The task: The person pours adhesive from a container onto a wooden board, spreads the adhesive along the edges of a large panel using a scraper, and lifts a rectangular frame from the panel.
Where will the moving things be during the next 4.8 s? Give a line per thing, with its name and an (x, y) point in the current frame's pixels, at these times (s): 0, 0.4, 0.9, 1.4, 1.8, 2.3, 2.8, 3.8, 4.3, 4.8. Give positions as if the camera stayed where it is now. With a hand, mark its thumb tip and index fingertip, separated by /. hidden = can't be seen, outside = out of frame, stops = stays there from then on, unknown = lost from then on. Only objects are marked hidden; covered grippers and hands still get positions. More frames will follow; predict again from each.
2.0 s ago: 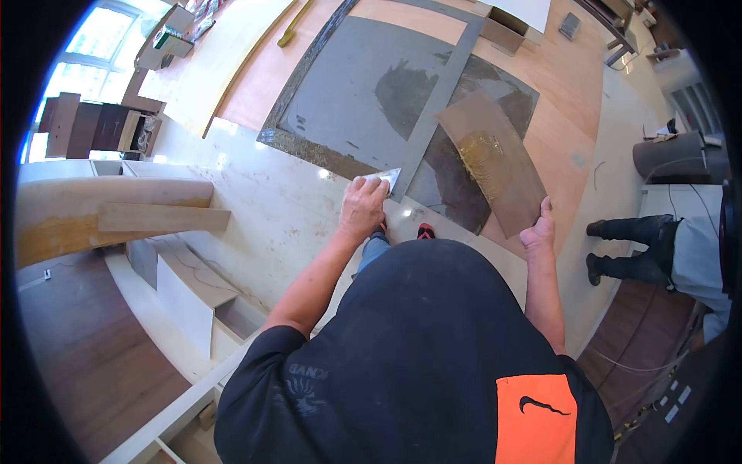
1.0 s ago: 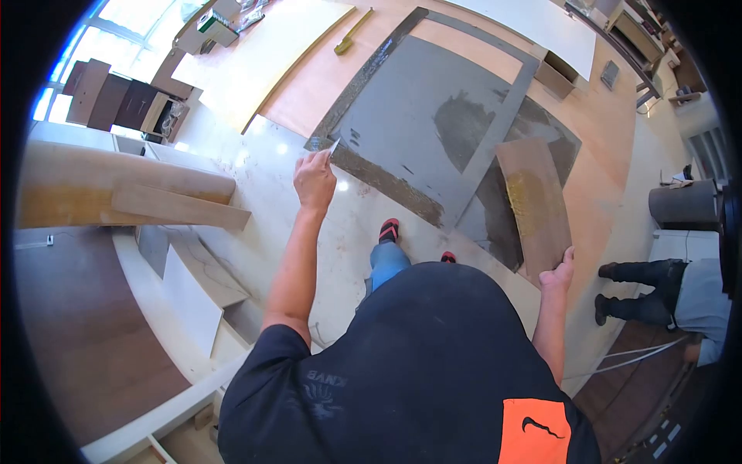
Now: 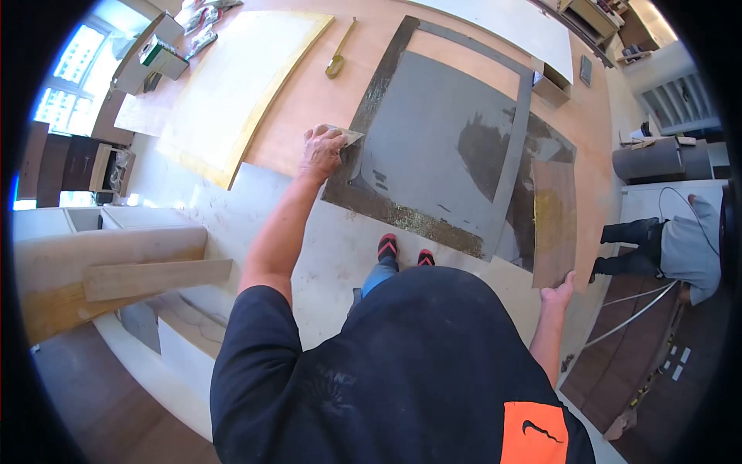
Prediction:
metal glue scraper: (347, 136) (347, 157) (433, 210) (474, 191) (476, 193) (470, 189) (477, 197) (370, 228) (356, 213) (348, 213)
small brown board with adhesive: (554, 224) (565, 227) (534, 176) (509, 169) (516, 179) (531, 196) (559, 222) (563, 199) stops
left hand: (337, 145)/(344, 142) (330, 164)/(336, 159) (425, 205)/(422, 201) (468, 184)/(466, 177) (462, 186)/(458, 179) (456, 185)/(458, 181) (465, 199)/(464, 189) (356, 235)/(361, 228) (343, 221)/(347, 209) (332, 217)/(340, 203)
right hand: (576, 269)/(566, 261) (576, 273)/(566, 265) (573, 225)/(559, 214) (566, 218)/(553, 209) (574, 224)/(563, 216) (585, 235)/(574, 229) (582, 265)/(572, 257) (573, 235)/(564, 244) (537, 237)/(531, 238) (503, 249)/(498, 250)

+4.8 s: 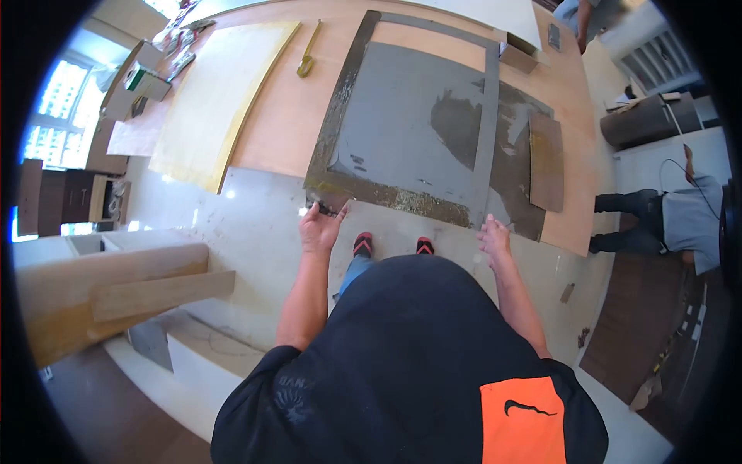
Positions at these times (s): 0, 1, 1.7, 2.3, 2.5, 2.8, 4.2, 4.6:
metal glue scraper: (329, 196) (281, 181) (258, 209) (272, 222) (270, 215) (270, 217) (274, 211) (272, 219)
grey rectangular laminate frame: (412, 114) (379, 110) (362, 134) (361, 121) (357, 113) (361, 110) (373, 112) (371, 115)
left hand: (314, 202)/(321, 188) (268, 180)/(282, 157) (248, 214)/(255, 190) (258, 221)/(260, 219) (259, 214)/(261, 213) (260, 214)/(261, 215) (266, 211)/(266, 209) (263, 219)/(264, 216)
right hand: (490, 214)/(487, 218) (426, 226)/(425, 230) (453, 183)/(449, 181) (376, 14)/(382, 6) (357, 12)/(361, 5) (365, 16)/(365, 7) unknown

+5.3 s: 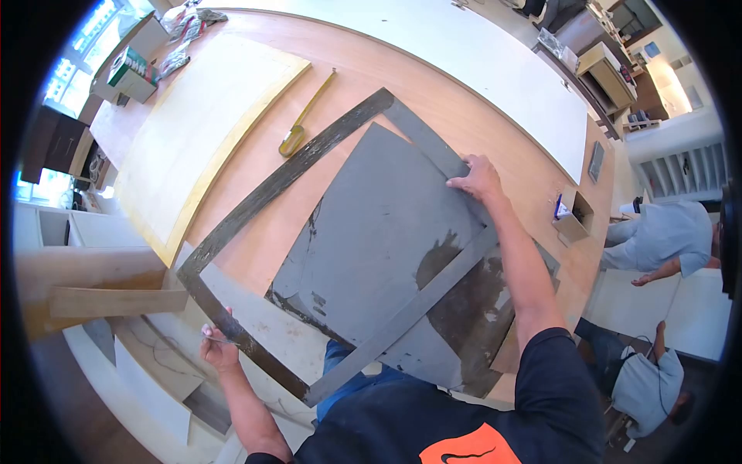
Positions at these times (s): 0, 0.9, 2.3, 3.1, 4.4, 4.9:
metal glue scraper: (220, 340) (212, 223) (187, 284) (196, 298) (231, 284) (232, 292)
grey rectangular laminate frame: (342, 238) (384, 256) (400, 255) (406, 254) (410, 264) (418, 273)
left hand: (207, 339)/(209, 334) (193, 221)/(200, 207) (174, 284)/(191, 262) (181, 300)/(195, 277) (215, 283)/(223, 274) (214, 293)/(224, 280)
right hand: (453, 177)/(467, 164) (520, 323)/(530, 323) (493, 340)/(504, 345) (496, 336)/(510, 339) (507, 347)/(513, 360) (516, 354)/(520, 364)

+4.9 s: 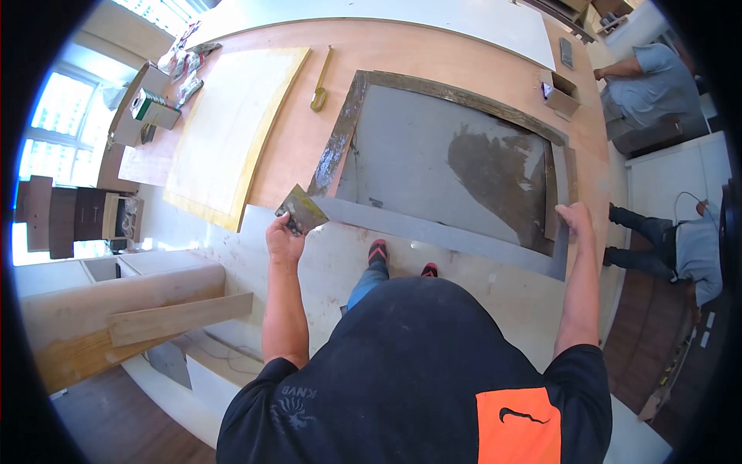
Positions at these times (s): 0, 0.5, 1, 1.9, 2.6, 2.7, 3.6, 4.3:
metal glue scraper: (301, 210) (314, 218) (304, 233) (336, 252) (402, 241) (425, 243) (282, 274) (166, 253)
small brown board with adhesive: (560, 189) (560, 189) (560, 189) (594, 211) (589, 228) (582, 221) (399, 204) (224, 187)
left hand: (286, 214)/(292, 203) (300, 221)/(305, 210) (291, 235)/(299, 221) (323, 254)/(332, 237) (393, 245)/(400, 224) (415, 244)/(422, 223) (268, 279)/(273, 265) (161, 261)/(163, 256)
right hand: (559, 208)/(568, 220) (547, 218)/(556, 218) (592, 251)/(599, 251) (602, 239)/(597, 241) (591, 279)/(594, 269) (599, 274)/(601, 261) (448, 228)/(438, 220) (220, 187)/(226, 187)

